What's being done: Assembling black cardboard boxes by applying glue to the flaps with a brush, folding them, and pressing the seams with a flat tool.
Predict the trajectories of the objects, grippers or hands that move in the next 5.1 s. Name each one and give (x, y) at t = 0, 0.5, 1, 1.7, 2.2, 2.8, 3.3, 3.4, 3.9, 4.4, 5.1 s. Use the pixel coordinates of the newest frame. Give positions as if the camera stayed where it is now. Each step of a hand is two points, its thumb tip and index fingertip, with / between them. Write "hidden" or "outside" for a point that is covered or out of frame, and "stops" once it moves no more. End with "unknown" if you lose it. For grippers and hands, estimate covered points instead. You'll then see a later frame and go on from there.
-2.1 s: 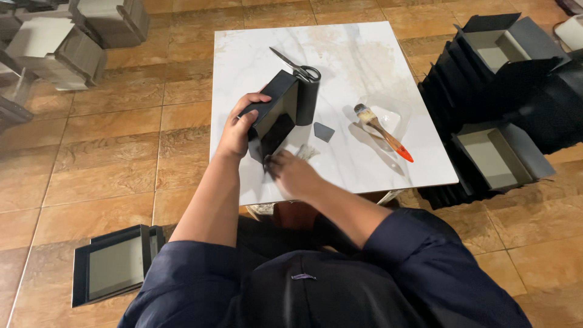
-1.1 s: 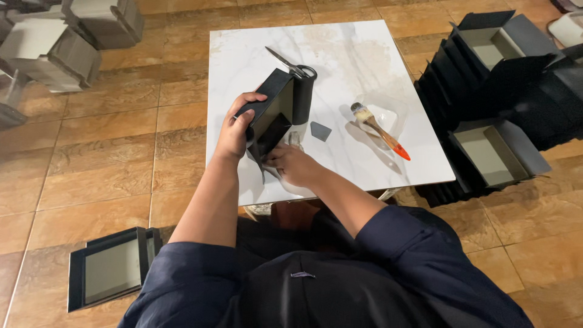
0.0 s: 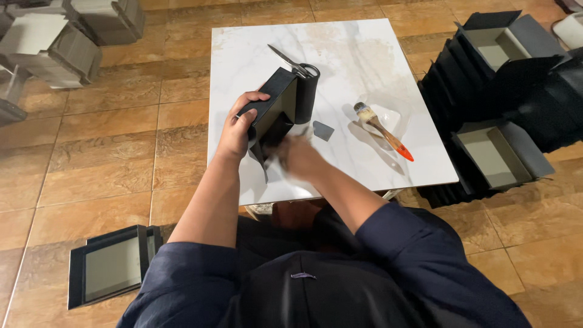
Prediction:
stained crumpled rag: (305, 135) (318, 135) (321, 132) (305, 134) (304, 135) (327, 134) (327, 132) (328, 133) (304, 143) (307, 137) (320, 136)
right hand: (276, 158)/(273, 156) (287, 144)/(286, 147) (289, 137)/(290, 141) (273, 157)/(276, 155) (274, 163)/(277, 160) (285, 140)/(291, 140) (287, 138)/(290, 137) (285, 138)/(289, 138) (264, 163)/(266, 165) (271, 152)/(278, 155) (279, 143)/(285, 143)

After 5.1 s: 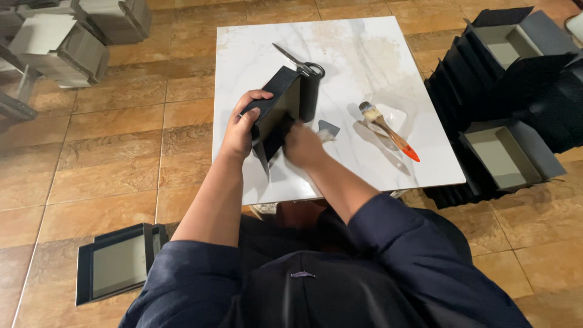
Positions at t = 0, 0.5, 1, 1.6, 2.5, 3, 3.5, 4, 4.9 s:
stained crumpled rag: (324, 136) (317, 141) (284, 151) (342, 145) (330, 148) (327, 149) (315, 153) (310, 147) (325, 146)
right hand: (283, 143)/(288, 144) (282, 151)/(286, 150) (285, 158)/(279, 152) (299, 138)/(294, 136) (289, 142)/(291, 142) (284, 146)/(283, 146) (275, 160)/(277, 162) (271, 166)/(273, 167) (284, 146)/(287, 145)

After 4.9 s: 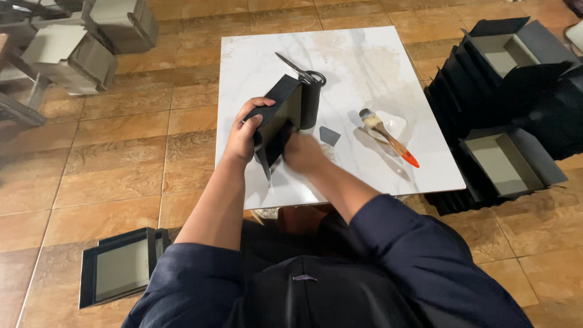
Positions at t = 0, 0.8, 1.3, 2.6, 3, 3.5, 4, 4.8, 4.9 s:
black cardboard box: (279, 119) (278, 121) (280, 121) (276, 133) stops
stained crumpled rag: (326, 151) (323, 170) (300, 159) (353, 138) stops
flat gray scraper card: (329, 136) (329, 136) (329, 136) (296, 175) hidden hidden hidden hidden hidden
left hand: (261, 118)/(272, 101) (260, 119)/(271, 103) (260, 119)/(272, 103) (260, 137)/(270, 122) stops
right hand: (286, 151)/(290, 150) (279, 176)/(282, 176) (293, 142)/(296, 139) (289, 203)/(294, 177) (274, 183)/(279, 182) (292, 156)/(295, 157) (281, 163)/(289, 162) (289, 152)/(295, 155) (290, 152)/(296, 151)

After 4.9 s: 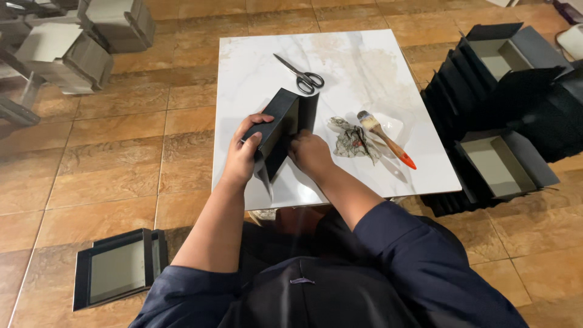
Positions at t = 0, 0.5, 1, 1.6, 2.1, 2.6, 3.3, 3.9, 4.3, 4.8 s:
black cardboard box: (276, 132) (275, 131) (275, 128) (286, 122) (275, 130) (269, 138) (267, 141) (268, 141) (270, 138) (274, 133)
left hand: (259, 134)/(269, 122) (258, 133)/(269, 119) (257, 130)/(268, 115) (270, 121)/(281, 107) (249, 145)/(260, 125) (244, 162)/(254, 142) (243, 167)/(253, 146) (243, 167)/(254, 144) (245, 164)/(256, 142) (256, 155)/(267, 132)
right hand: (288, 152)/(295, 151) (275, 170)/(281, 171) (277, 159)/(282, 166) (287, 151)/(289, 153) (282, 155)/(279, 158) (278, 161)/(271, 161) (275, 168)/(275, 170) (276, 164)/(278, 162) (277, 163)/(278, 165) (290, 142)/(292, 139)

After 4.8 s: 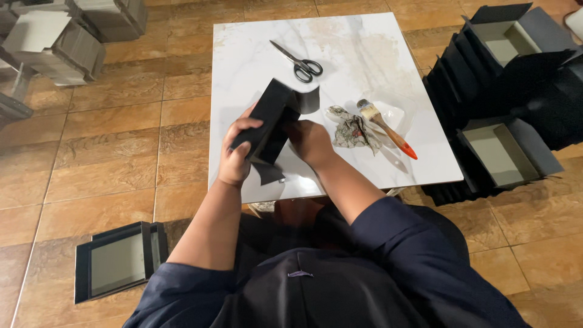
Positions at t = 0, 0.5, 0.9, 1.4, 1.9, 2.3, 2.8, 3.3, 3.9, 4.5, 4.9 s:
black cardboard box: (269, 124) (278, 109) stops
left hand: (251, 147)/(261, 123) (261, 114)/(271, 101) stops
right hand: (287, 132)/(289, 129) (272, 155)/(277, 158) (274, 155)/(277, 155) (286, 130)/(291, 130) (281, 139)/(288, 137) (290, 123)/(296, 121) (295, 119)/(299, 118) (299, 127)/(306, 126) stops

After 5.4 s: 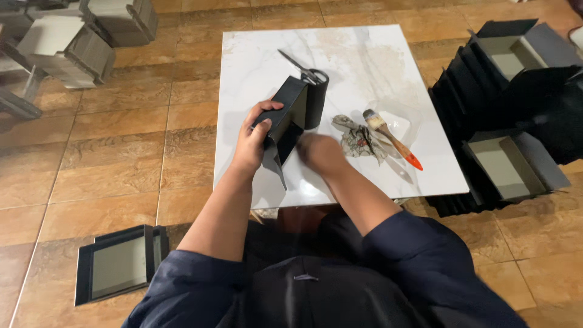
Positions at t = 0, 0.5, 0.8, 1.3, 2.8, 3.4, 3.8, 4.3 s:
black cardboard box: (285, 120) (286, 119) (285, 119) (286, 120) (271, 141) (271, 143) (271, 142) (274, 137)
left hand: (268, 122)/(279, 108) (269, 121)/(279, 108) (268, 121)/(279, 106) (269, 120)/(280, 107) (246, 165)/(257, 145) (244, 170)/(254, 147) (245, 169)/(255, 147) (252, 164)/(262, 141)
right hand: (301, 148)/(304, 146) (285, 167)/(289, 166) (288, 154)/(294, 153) (304, 144)/(307, 147) (282, 154)/(284, 160) (271, 174)/(273, 174) (282, 156)/(279, 157) (277, 167)/(276, 160)

